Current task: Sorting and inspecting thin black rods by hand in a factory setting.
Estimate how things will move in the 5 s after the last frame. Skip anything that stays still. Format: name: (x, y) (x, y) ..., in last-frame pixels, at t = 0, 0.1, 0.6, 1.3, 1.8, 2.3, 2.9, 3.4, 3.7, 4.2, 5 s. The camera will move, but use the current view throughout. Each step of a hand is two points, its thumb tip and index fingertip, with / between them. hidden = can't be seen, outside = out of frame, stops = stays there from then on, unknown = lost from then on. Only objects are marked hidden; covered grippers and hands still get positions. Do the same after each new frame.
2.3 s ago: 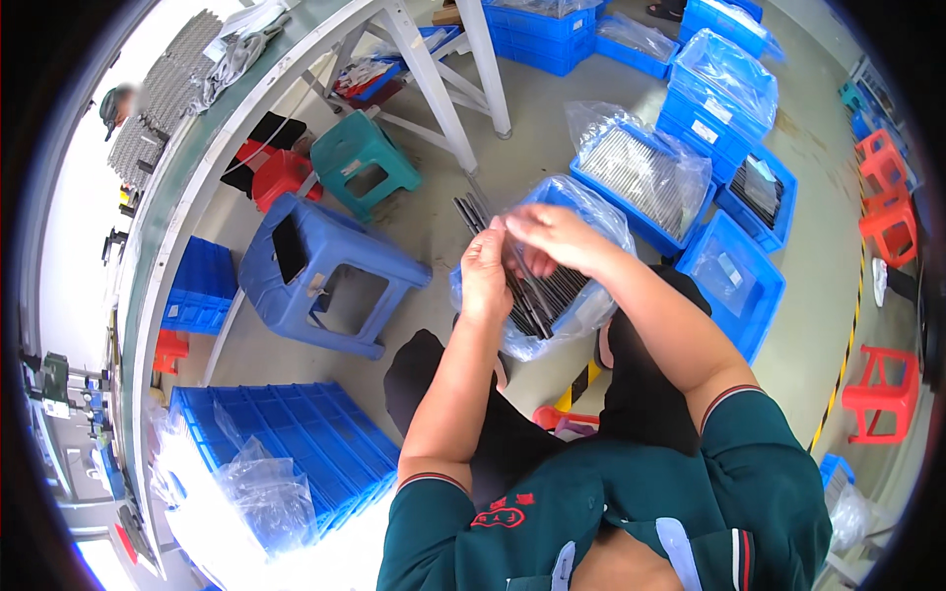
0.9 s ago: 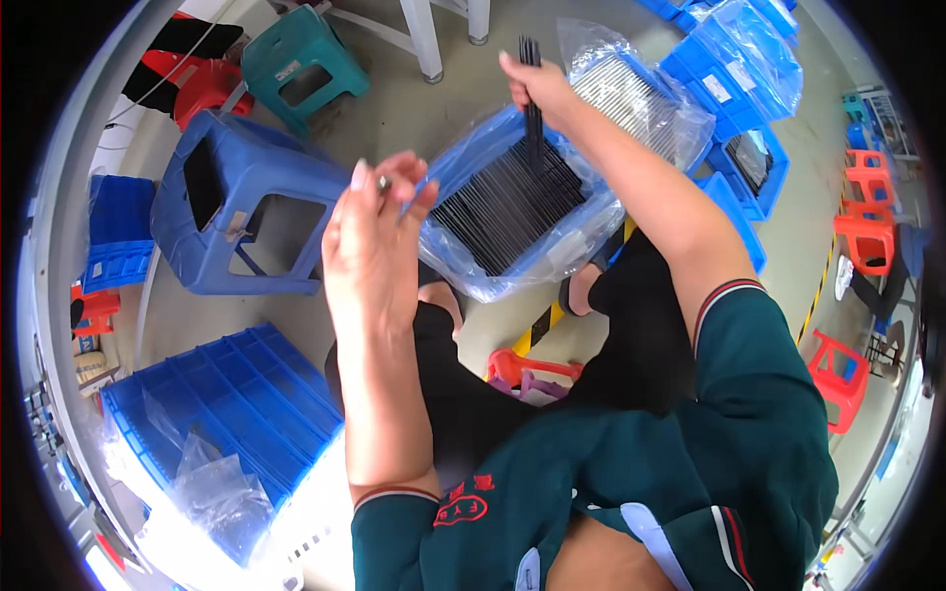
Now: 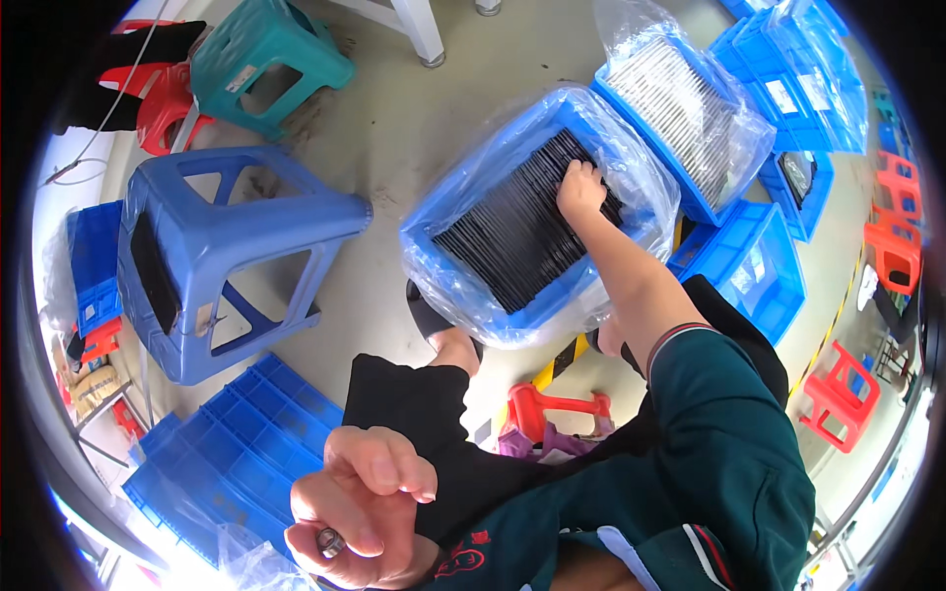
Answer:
bundle of thin black rods: hidden hidden hidden (679, 316) (683, 313) (693, 325) (794, 301) (580, 348) (599, 354) (621, 302) (782, 212)
small metal ring gauge: (330, 541) (332, 551) (392, 484) (501, 323) (482, 285) (490, 311) (499, 291) (328, 297) (365, 298) (453, 340) (564, 388)
left hand: (278, 530)/(369, 559) (285, 539)/(374, 566) (335, 475)/(423, 495) (485, 302)/(512, 333) (468, 270)/(488, 299) (474, 297)/(494, 317) (472, 276)/(508, 298) (289, 294)/(355, 290) (328, 294)/(392, 304) (501, 322)/(542, 336) (563, 385)/(584, 380)
right hand: (567, 181)/(574, 172) (571, 183)/(576, 173) (650, 152)/(647, 133) (696, 342)/(696, 329) (698, 337)/(701, 326) (692, 351)/(699, 345) (768, 337)/(769, 339) (576, 411)/(588, 402) (579, 412)/(588, 404) (594, 333)/(587, 324) (752, 201)/(738, 233)

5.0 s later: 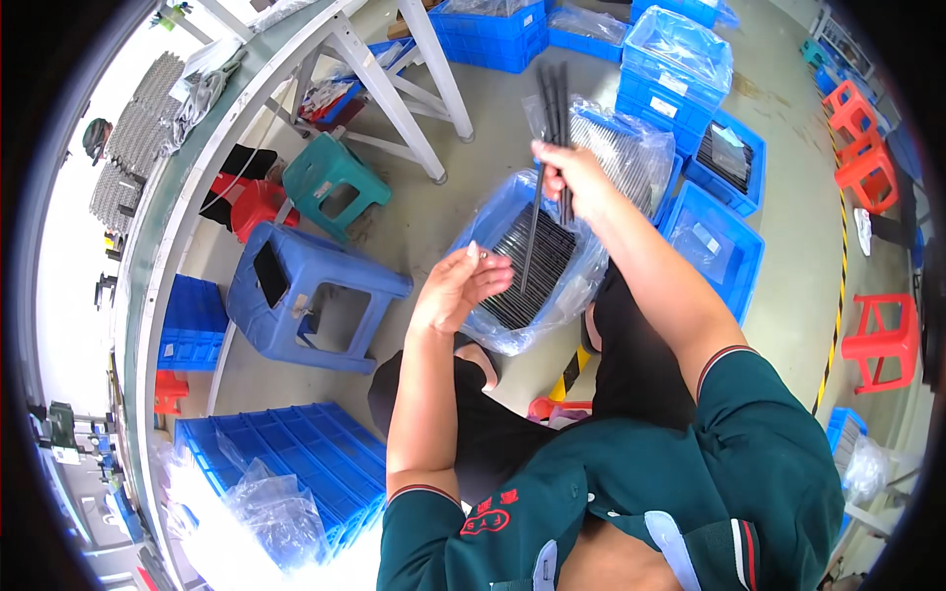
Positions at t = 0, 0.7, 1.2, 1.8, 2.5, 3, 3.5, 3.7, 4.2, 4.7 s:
bundle of thin black rods: (556, 143) (492, 235) (495, 231) (495, 213) (578, 125) (476, 210) (483, 236) (483, 236) (485, 243) (504, 187)
small metal ring gauge: (482, 254) (397, 231) (423, 224) (456, 243) (501, 270) (446, 247) (400, 229) (403, 228) hidden hidden
left hand: (474, 243)/(497, 256) (383, 229)/(407, 232) (409, 222)/(432, 226) (447, 218)/(466, 231) (495, 255)/(511, 278) (482, 239)/(497, 258) (383, 228)/(407, 232) (387, 226)/(412, 231) (419, 217)/(439, 231) (465, 225)/(484, 241)
right hand: (532, 148)/(545, 166) (490, 260)/(496, 254) (489, 254)/(498, 253) (484, 223)/(492, 229) (549, 122)/(556, 140) (478, 221)/(493, 232) (487, 251)/(493, 251) (486, 254)/(494, 253) (480, 251)/(491, 261) (490, 202)/(499, 212)

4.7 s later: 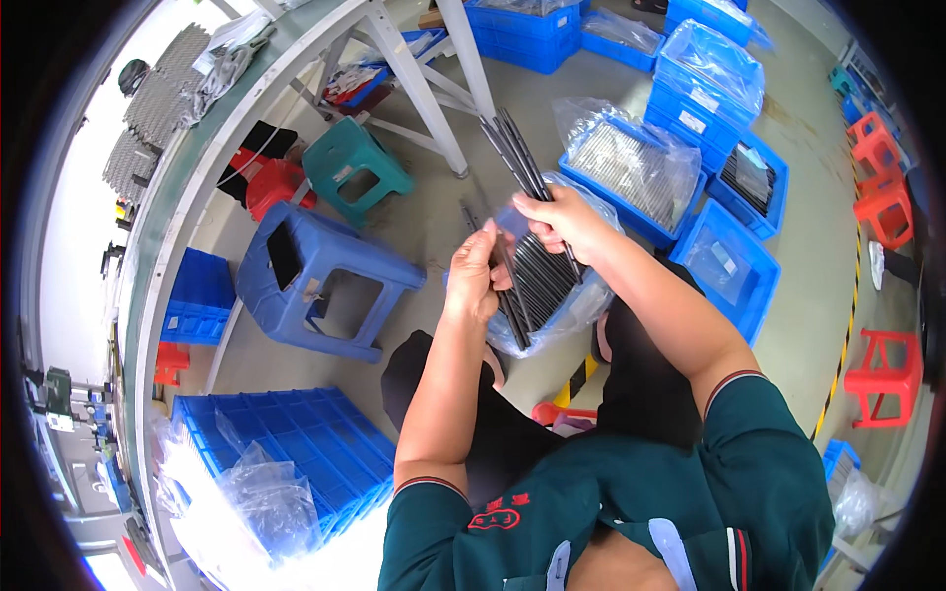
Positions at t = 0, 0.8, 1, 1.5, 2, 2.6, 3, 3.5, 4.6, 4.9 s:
bundle of thin black rods: (532, 189) (562, 160) (572, 163) (527, 191) (518, 225) (516, 239) (520, 236) (532, 237) (495, 255) (475, 254)
left hand: (489, 224)/(507, 241) (520, 244)/(530, 272) (515, 251)/(525, 277) (507, 235)/(524, 261) (425, 222)/(447, 232) (421, 217)/(444, 223) (491, 221)/(505, 241) (516, 227)/(530, 248) (443, 217)/(466, 232) (413, 220)/(436, 226)
right hand: (517, 203)/(525, 214) (541, 152)/(555, 170) (553, 138)/(562, 155) (514, 195)/(527, 208) (509, 237)/(522, 242) (508, 252)/(523, 260) (504, 226)/(513, 246) (516, 193)/(522, 209) (515, 225)/(522, 230) (516, 249)/(522, 246)

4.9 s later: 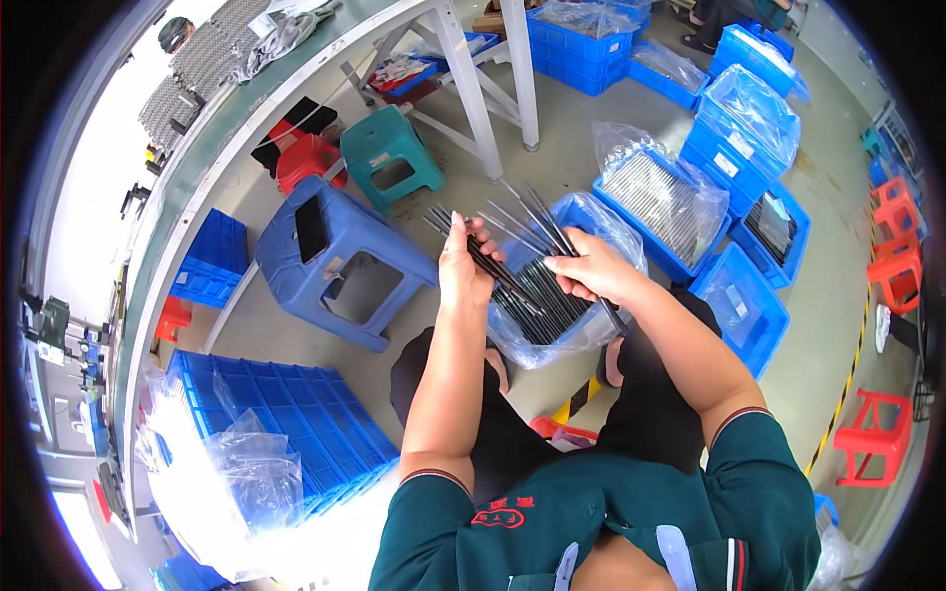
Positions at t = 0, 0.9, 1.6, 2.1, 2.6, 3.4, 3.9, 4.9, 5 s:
bundle of thin black rods: (510, 259) (538, 268) (550, 311) (541, 294) (509, 279) (528, 286) (548, 322) (507, 276) (511, 275)
small metal ring gauge: (467, 222) hidden (571, 287) hidden hidden hidden (570, 286) (485, 226) hidden
left hand: (454, 216)/(475, 225) (510, 222)/(524, 242) (562, 268)/(569, 297) (538, 248)/(553, 272) (460, 219)/(480, 226) (514, 230)/(530, 251) (561, 268)/(569, 296) (468, 220)/(491, 229) (473, 220)/(497, 231)
right hand: (551, 261)/(556, 259) (541, 237)/(544, 253) (639, 150)/(643, 166) (532, 242)/(546, 254) (547, 259)/(551, 262) (554, 217)/(554, 227) (639, 152)/(634, 169) (541, 256)/(543, 258) (539, 257)/(542, 259)

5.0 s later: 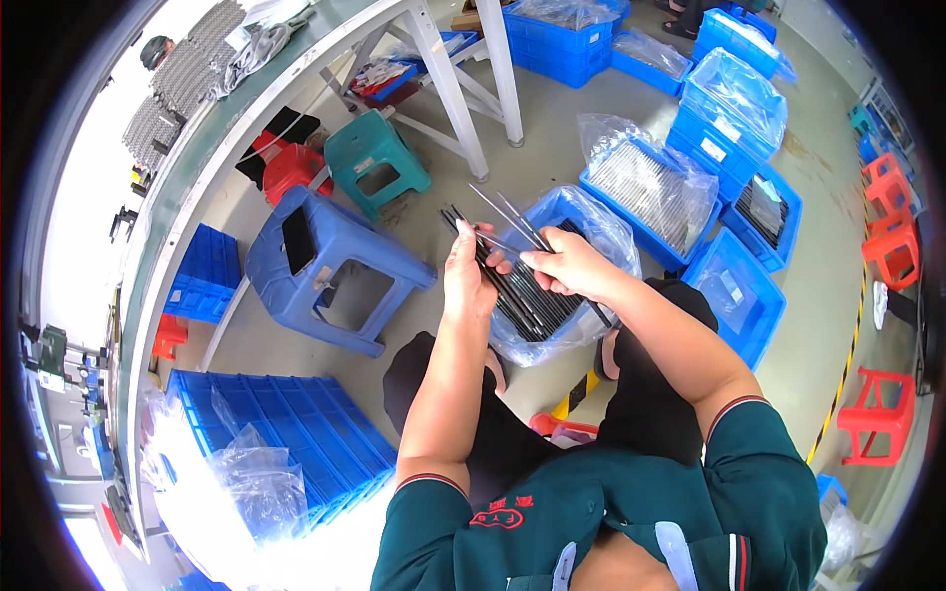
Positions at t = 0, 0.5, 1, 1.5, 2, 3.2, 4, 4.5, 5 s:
bundle of thin black rods: (500, 275) (511, 273) (528, 290) (528, 305) (517, 291) (524, 285) (526, 289) (498, 275) (495, 276)
small metal ring gauge: hidden hidden hidden hidden (507, 241) hidden (522, 245) (471, 228) hidden
left hand: (458, 222)/(483, 231) (494, 223)/(512, 237) (516, 235)/(530, 254) (529, 252)/(546, 274) (492, 234)/(516, 250) (511, 234)/(528, 251) (511, 236)/(529, 259) (456, 224)/(482, 236) (447, 222)/(472, 229)
right hand: (527, 256)/(530, 256) (520, 244)/(519, 263) (525, 220)/(526, 233) (603, 153)/(601, 173) (527, 215)/(541, 229) (526, 212)/(526, 228) (533, 207)/(543, 228) (530, 240)/(517, 244) (525, 268)/(507, 242)

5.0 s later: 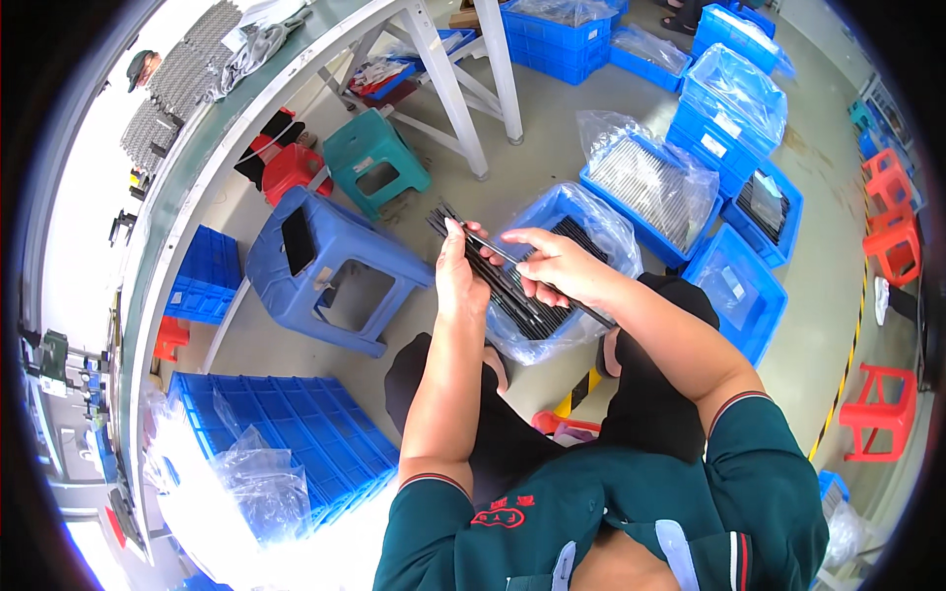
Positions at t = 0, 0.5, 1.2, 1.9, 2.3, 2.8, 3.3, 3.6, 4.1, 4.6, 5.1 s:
bundle of thin black rods: (495, 275) (519, 282) (526, 294) (549, 193) (561, 232) (573, 266) hidden hidden hidden hidden hidden
bundle of thin black rods: hidden hidden hidden hidden hidden hidden hidden hidden (687, 346) (684, 348) (712, 344)
small metal ring gauge: hidden hidden hidden (456, 226) (419, 265) (418, 257) (433, 254) (454, 230) (492, 232) (492, 231) (496, 225)
left hand: (447, 221)/(471, 228) (505, 230)/(522, 245) (515, 238)/(537, 257) (451, 222)/(470, 233) (396, 255)/(435, 271) (403, 241)/(433, 275) (411, 241)/(444, 264) (440, 219)/(465, 239) (482, 220)/(496, 240) (482, 221)/(496, 239) (487, 215)/(504, 234)
right hand: (525, 267)/(507, 241) (522, 224)/(520, 226) (540, 200)/(549, 223) (524, 152)/(536, 166) (539, 228)/(554, 228) (555, 271)/(567, 260) (577, 235)/(579, 228) (658, 220)/(654, 209) (708, 371)/(707, 360) (704, 366)/(703, 360) (711, 357)/(717, 368)

